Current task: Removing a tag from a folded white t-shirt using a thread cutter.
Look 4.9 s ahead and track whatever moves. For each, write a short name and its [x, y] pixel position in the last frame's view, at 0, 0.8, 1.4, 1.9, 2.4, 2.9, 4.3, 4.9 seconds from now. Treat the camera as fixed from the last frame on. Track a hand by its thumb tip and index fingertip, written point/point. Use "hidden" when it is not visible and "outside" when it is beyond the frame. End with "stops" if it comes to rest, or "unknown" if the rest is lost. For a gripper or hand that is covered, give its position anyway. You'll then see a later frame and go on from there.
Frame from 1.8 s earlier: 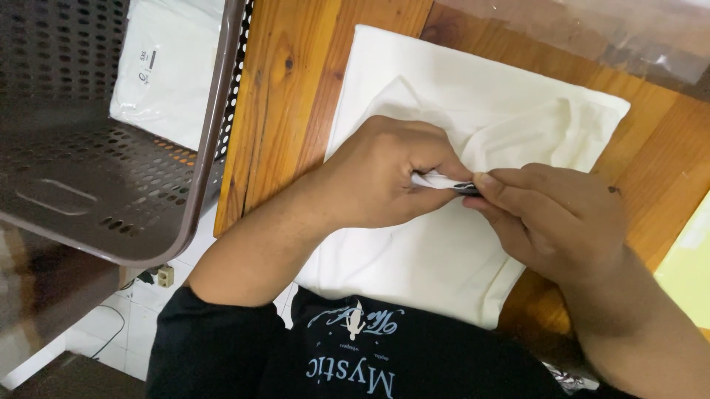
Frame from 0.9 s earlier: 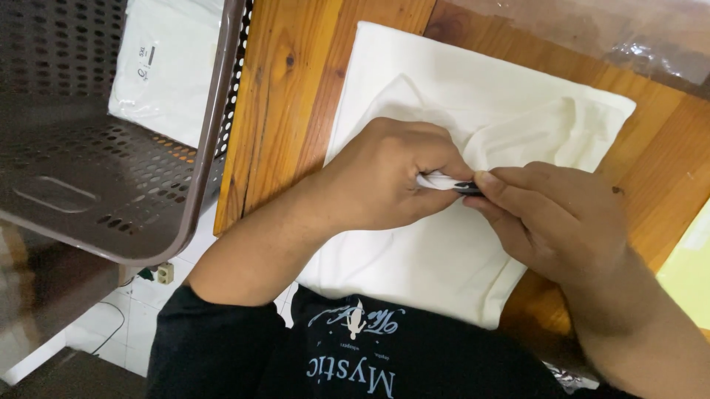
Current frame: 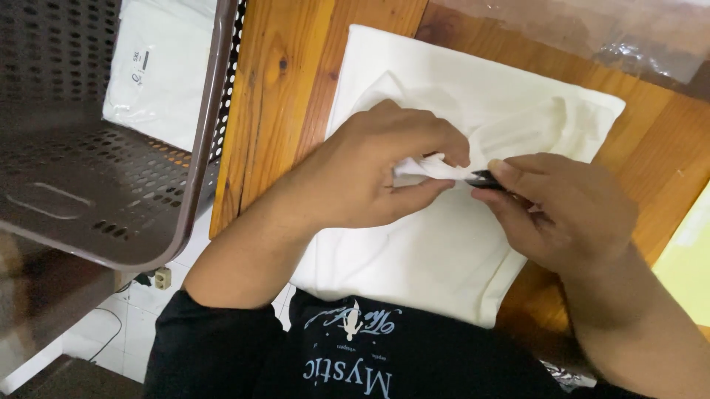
black thread cutter: [488, 181] [562, 194] [552, 195] [545, 209] [567, 193] [532, 216] [472, 186] [470, 187]
left hand: [447, 177]/[461, 166] [463, 177]/[471, 169] [449, 170]/[467, 162] [454, 175]/[466, 166] [455, 179]/[464, 170] [455, 180]/[463, 173] [450, 182]/[448, 175] [454, 185]/[452, 177]
right hand: [478, 192]/[503, 166] [497, 178]/[507, 170] [483, 180]/[490, 170] [477, 191]/[489, 163] [513, 172]/[522, 174] [476, 193]/[478, 185] [466, 190]/[487, 183] [463, 193]/[486, 178]

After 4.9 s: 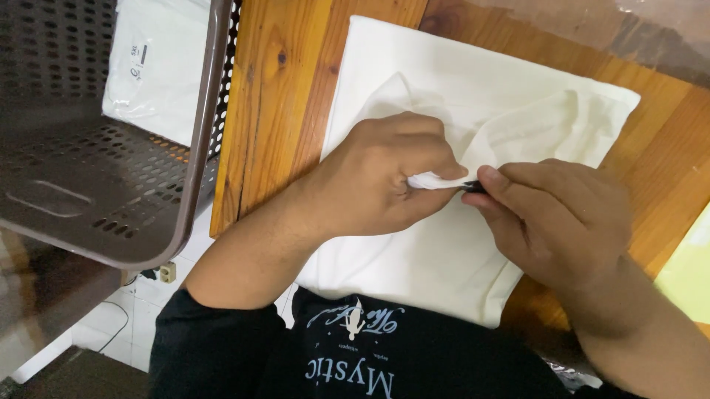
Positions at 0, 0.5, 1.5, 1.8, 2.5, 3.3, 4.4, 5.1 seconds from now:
black thread cutter: [475, 186] [480, 186] [473, 187] [473, 187] [473, 186] [471, 184] [540, 183] [500, 188]
left hand: [458, 184]/[457, 176] [457, 181]/[457, 172] [457, 184]/[452, 179] [459, 183]/[452, 180] [457, 182]/[450, 179] [456, 181]/[449, 179] [457, 174]/[437, 178] [454, 171]/[440, 177]
right hand: [467, 192]/[492, 177] [471, 190]/[496, 179] [465, 191]/[489, 179] [465, 191]/[488, 177] [464, 192]/[489, 179] [461, 189]/[487, 181] [507, 181]/[523, 171] [487, 195]/[499, 164]

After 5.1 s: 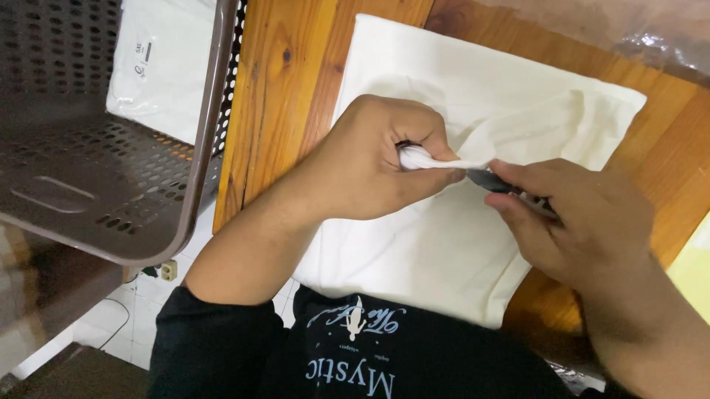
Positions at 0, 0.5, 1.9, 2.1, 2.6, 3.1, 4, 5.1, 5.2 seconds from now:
black thread cutter: [505, 187] [501, 186] [492, 188] [499, 186] [488, 186] [486, 188] [488, 188] [480, 187] [480, 189]
left hand: [460, 170]/[446, 176] [466, 173]/[445, 180] [466, 177]/[446, 180] [464, 177]/[448, 179] [464, 176]/[451, 182] [465, 177]/[452, 183] [462, 175]/[451, 179] [462, 180]/[454, 184] [459, 180]/[458, 184]
right hand: [492, 195]/[504, 164] [487, 194]/[504, 166] [482, 196]/[499, 169] [489, 191]/[508, 163] [479, 197]/[498, 166] stops

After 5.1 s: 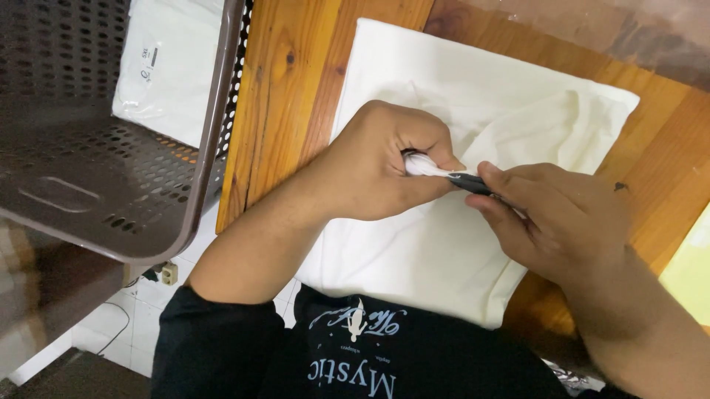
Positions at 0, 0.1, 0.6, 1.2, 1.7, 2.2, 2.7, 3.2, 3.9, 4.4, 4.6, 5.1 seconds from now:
black thread cutter: [478, 185] [478, 187] [473, 187] [472, 187] [470, 189] stops
left hand: [460, 177]/[452, 181] [457, 178]/[456, 181] [452, 180]/[451, 183] [452, 182]/[457, 187] [455, 185]/[457, 188] [454, 184]/[457, 188] [453, 184]/[447, 192] [453, 184]/[458, 188] [451, 184]/[442, 193] [449, 186]/[448, 193] [451, 188]/[450, 193] [445, 187]/[454, 190]
right hand: [474, 197]/[489, 167] [475, 198]/[492, 169] [470, 201]/[487, 170] [467, 200]/[486, 173] [467, 202]/[486, 177] [468, 204]/[481, 173] stops

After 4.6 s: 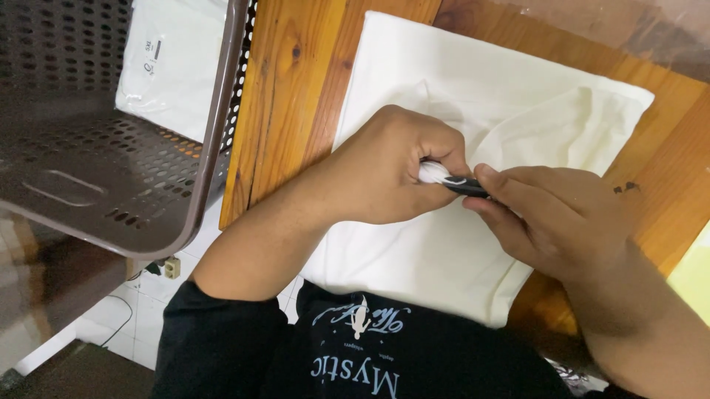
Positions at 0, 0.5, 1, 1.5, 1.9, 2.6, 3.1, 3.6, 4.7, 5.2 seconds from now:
black thread cutter: [472, 187] [474, 189] [472, 187] [473, 187] [469, 184] [470, 185] [466, 183] [468, 185] [468, 185] [586, 183]
left hand: [459, 186]/[459, 191] [453, 185]/[463, 188] [453, 185]/[459, 187] [450, 182]/[462, 185] [456, 183]/[455, 186] [453, 182]/[455, 186] [457, 187]/[450, 184] [453, 185]/[450, 187] [453, 189]/[450, 182] [478, 176]/[483, 156]
right hand: [471, 202]/[490, 173] [472, 199]/[487, 173] [470, 200]/[486, 170] [472, 202]/[487, 172] [469, 198]/[483, 168] [470, 199]/[487, 171] [467, 196]/[482, 168] [471, 199]/[485, 171] [469, 197]/[485, 173] [503, 173]/[542, 138]

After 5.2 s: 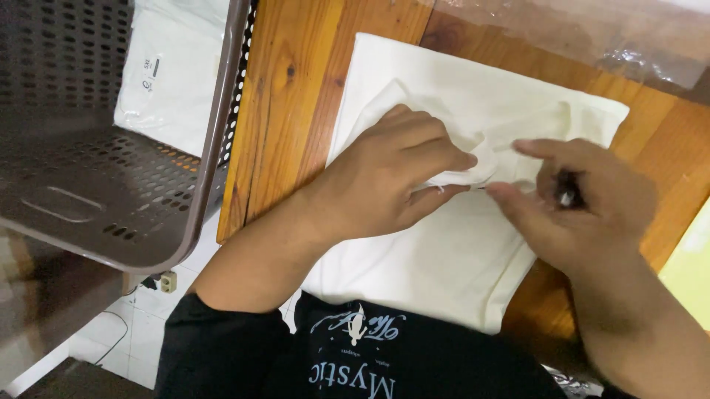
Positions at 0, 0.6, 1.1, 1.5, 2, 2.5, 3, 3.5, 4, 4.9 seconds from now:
black thread cutter: [567, 191] [528, 199] [531, 208] [536, 212] [553, 208] [564, 197] [523, 202] [532, 202] [540, 208] [553, 212]
left hand: [465, 186]/[467, 166] [451, 187]/[441, 181] [450, 176]/[457, 74] [449, 171]/[471, 173] [450, 172]/[473, 173] [465, 171]/[479, 168] [451, 179]/[488, 168] [456, 184]/[476, 179] [479, 194]/[492, 178] [482, 202]/[499, 177]
right hand: [489, 182]/[524, 149] [487, 179]/[488, 166] [489, 181]/[490, 172] [484, 178]/[492, 175] [496, 178]/[500, 174] [508, 160]/[518, 165] [483, 182]/[491, 171] [475, 197]/[479, 178] [487, 189]/[488, 179] [495, 192]/[492, 183]

